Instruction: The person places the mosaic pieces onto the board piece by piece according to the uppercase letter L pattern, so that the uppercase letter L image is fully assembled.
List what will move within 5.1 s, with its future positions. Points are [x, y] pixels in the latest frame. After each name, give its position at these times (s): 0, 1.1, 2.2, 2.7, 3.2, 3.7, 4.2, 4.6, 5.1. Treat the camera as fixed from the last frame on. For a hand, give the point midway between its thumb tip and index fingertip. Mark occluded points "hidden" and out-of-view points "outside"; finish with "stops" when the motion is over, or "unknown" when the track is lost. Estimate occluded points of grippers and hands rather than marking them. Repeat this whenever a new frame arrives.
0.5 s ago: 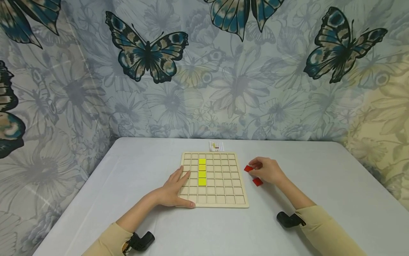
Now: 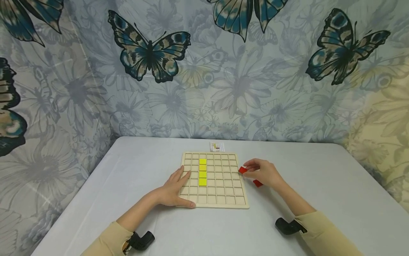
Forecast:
red square tile: [242, 170] [214, 180] [211, 183] stops
right hand: [250, 170] [221, 181] [218, 183] [221, 182] [233, 180] [246, 179] [259, 180] [263, 184] [262, 184]

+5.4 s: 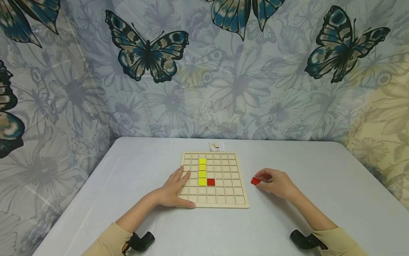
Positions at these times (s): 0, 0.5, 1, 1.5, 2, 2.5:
red square tile: [255, 181] [252, 182] [240, 182] [227, 183] [221, 182] [220, 182]
right hand: [262, 183] [260, 182] [247, 183] [234, 185] [228, 184] [227, 183]

